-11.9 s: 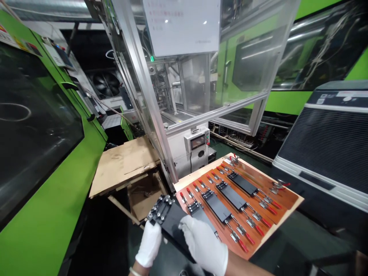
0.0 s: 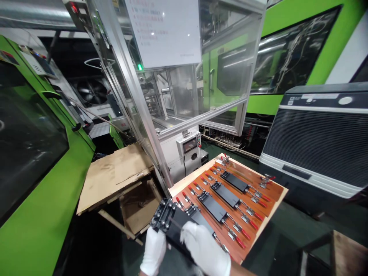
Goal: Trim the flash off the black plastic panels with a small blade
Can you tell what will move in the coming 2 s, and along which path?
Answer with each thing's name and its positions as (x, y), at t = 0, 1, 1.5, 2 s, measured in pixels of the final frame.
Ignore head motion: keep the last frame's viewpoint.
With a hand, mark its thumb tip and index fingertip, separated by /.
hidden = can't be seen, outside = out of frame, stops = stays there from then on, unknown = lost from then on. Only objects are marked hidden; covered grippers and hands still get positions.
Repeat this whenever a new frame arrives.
black plastic panel: (178, 228) hidden hidden (138, 218)
small metal blade: (177, 232) (193, 235) (179, 228) (182, 223)
right hand: (185, 229)/(184, 241) (197, 236)/(193, 246) (190, 231)/(187, 244) (187, 223)/(184, 237)

